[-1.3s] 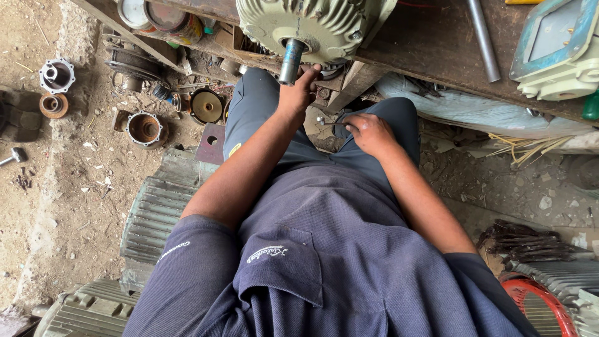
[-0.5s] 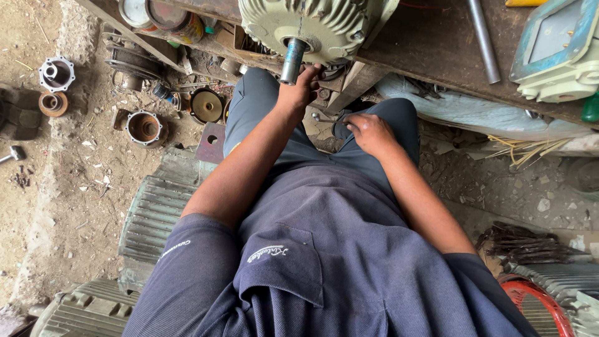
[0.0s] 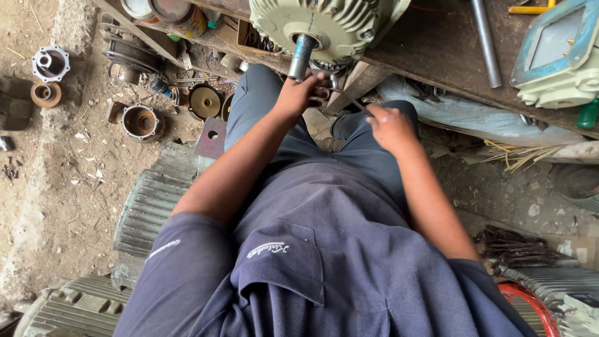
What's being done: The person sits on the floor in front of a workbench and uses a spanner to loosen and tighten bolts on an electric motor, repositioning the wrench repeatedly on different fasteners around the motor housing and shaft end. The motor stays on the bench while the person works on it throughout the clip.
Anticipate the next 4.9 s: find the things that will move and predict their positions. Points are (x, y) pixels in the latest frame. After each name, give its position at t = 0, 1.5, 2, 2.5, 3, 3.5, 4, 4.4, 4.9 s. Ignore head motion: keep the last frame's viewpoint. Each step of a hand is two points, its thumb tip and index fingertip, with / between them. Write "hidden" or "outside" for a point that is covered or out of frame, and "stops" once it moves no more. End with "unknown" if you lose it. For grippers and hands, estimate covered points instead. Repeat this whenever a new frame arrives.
steel ring spanner: (354, 101) hidden (354, 99) (362, 84) (329, 80) (356, 85) (357, 81) (341, 94) (341, 99)
left hand: (325, 73)/(327, 73) (326, 77)/(323, 80) (320, 80)/(327, 86) (326, 65)/(335, 78) (330, 73)/(330, 77) (325, 71)/(330, 80) (327, 67)/(335, 81) (324, 75)/(329, 84) (321, 71)/(330, 79)
right hand: (369, 119)/(365, 114) (293, 83)/(286, 80) (371, 113)/(376, 109) (385, 93)/(391, 94) (313, 91)/(316, 93) (376, 98)/(382, 96) (370, 88)/(385, 89) (337, 96)/(341, 91) (342, 108)/(348, 105)

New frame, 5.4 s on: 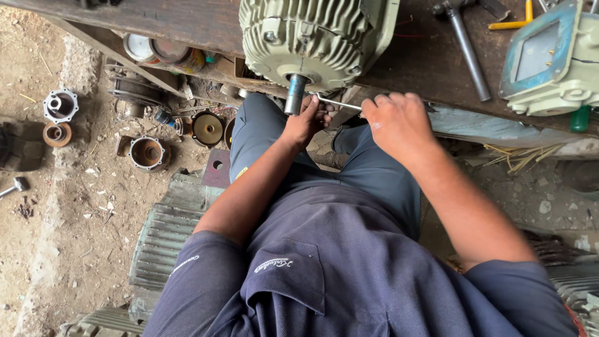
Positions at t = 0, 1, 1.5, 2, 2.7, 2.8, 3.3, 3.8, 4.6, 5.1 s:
steel ring spanner: (348, 106) (337, 115) (328, 127) (355, 108) (350, 102) (349, 104) (319, 108) (342, 124) (348, 104) (334, 117)
left hand: (318, 90)/(329, 97) (320, 95)/(326, 103) (315, 106)/(324, 111) (317, 97)/(335, 99) (319, 89)/(333, 99) (320, 90)/(332, 101) (321, 93)/(329, 98) (311, 97)/(325, 105) (320, 89)/(341, 101) (317, 94)/(325, 104)
right hand: (371, 115)/(375, 116) (344, 121)/(347, 117) (327, 133)/(330, 127) (377, 119)/(390, 122) (362, 113)/(377, 112) (361, 111)/(375, 111) (307, 110)/(302, 104) (353, 136)/(358, 128) (375, 113)/(377, 115) (337, 122)/(345, 115)

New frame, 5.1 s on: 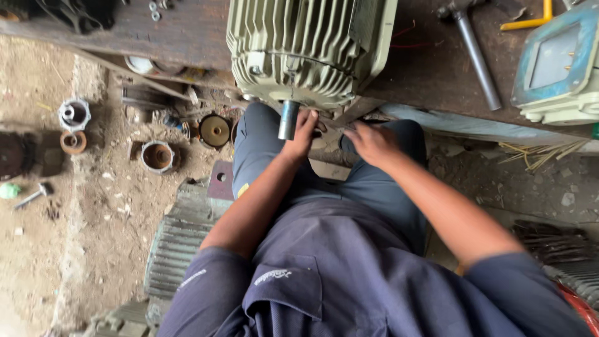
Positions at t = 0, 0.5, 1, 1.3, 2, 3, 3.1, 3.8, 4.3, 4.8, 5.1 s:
steel ring spanner: (337, 125) (327, 134) (348, 124) (346, 118) (332, 129) (342, 125) (339, 122) (348, 119) (320, 121) (378, 141) (401, 112)
left hand: (318, 104)/(327, 113) (314, 111)/(325, 117) (316, 104)/(326, 109) (318, 101)/(329, 108) (309, 116)/(315, 121) (312, 111)/(323, 116) (314, 108)/(324, 116) (320, 106)/(326, 112) (320, 108)/(328, 110) (338, 116)/(358, 122) (347, 88)/(376, 99)
right hand: (339, 131)/(348, 122) (322, 140)/(325, 136) (369, 135)/(377, 135) (372, 125)/(373, 126) (331, 131)/(338, 124) (365, 140)/(366, 140) (360, 136)/(361, 136) (357, 127)/(375, 125) (313, 122)/(309, 112) (398, 158)/(406, 153) (434, 122)/(454, 130)

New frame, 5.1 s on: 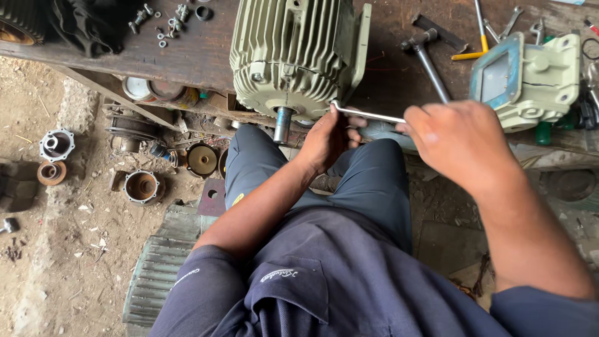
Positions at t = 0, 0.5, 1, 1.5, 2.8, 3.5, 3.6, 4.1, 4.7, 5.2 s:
steel ring spanner: (379, 117) (348, 103) (363, 130) (338, 149) (309, 140) (371, 97) (358, 97) (333, 133) (374, 134) (364, 97)
left hand: (331, 105)/(356, 115) (331, 108)/(363, 118) (327, 112)/(354, 128) (311, 129)/(324, 137) (309, 120)/(319, 138) (323, 109)/(348, 122) (325, 108)/(355, 125) (324, 115)/(334, 127) (317, 122)/(337, 126) (326, 105)/(354, 124)
right hand: (407, 124)/(424, 129) (384, 107)/(388, 106) (382, 143)/(385, 138) (351, 159)/(353, 152) (309, 151)/(307, 142) (397, 92)/(396, 94) (387, 92)/(389, 91) (342, 150)/(335, 134) (405, 143)/(409, 140) (395, 95)/(399, 93)

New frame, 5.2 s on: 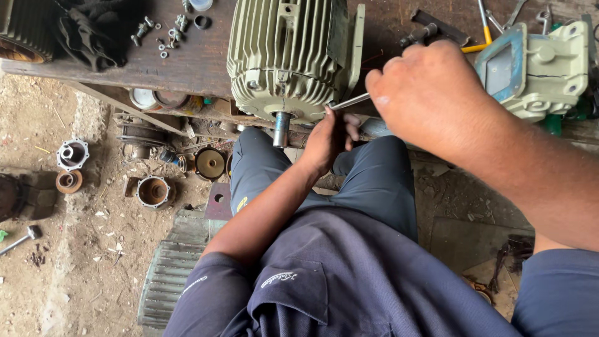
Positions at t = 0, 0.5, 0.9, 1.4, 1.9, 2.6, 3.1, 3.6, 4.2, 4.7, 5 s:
steel ring spanner: (361, 98) (373, 120) (322, 137) (359, 143) (378, 110) (369, 112) (335, 127) (372, 126) (342, 105) (367, 105) (363, 123)
left hand: (327, 106)/(356, 124) (322, 114)/(350, 142) (315, 116)/(327, 149) (318, 124)/(328, 139) (329, 116)/(349, 123) (325, 112)/(349, 133) (323, 111)/(334, 130) (324, 112)/(336, 128) (331, 106)/(361, 123) (330, 111)/(358, 129) (327, 111)/(355, 137)
right hand: (392, 95)/(396, 93) (404, 130)/(417, 132) (328, 145)/(328, 141) (378, 162)/(391, 160) (403, 118)/(432, 115) (391, 117)/(413, 120) (341, 136)/(343, 137) (395, 136)/(405, 132) (381, 108)/(383, 105) (386, 104)/(402, 102) (378, 125)/(389, 127)

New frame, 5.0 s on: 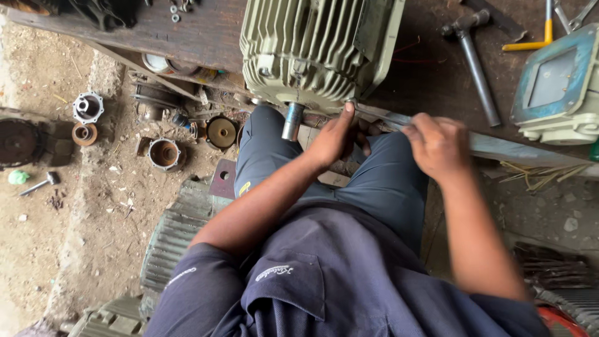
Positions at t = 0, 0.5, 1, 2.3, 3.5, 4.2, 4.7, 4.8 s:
steel ring spanner: (386, 119) (370, 123) (252, 135) (253, 73) (260, 84) (310, 97) (232, 103) (235, 88)
left hand: (348, 101)/(374, 131) (347, 106)/(361, 125) (282, 134)/(289, 124) (304, 90)/(307, 87) (299, 91)/(302, 99) (293, 88)/(295, 88) (290, 105)/(294, 98) (292, 101)/(296, 97)
right hand: (402, 124)/(413, 127) (383, 134)/(389, 134) (264, 111)/(251, 88) (236, 52)/(230, 43) (224, 80)/(217, 79) (340, 97)/(344, 95) (233, 100)/(231, 84) (202, 79)/(200, 61)

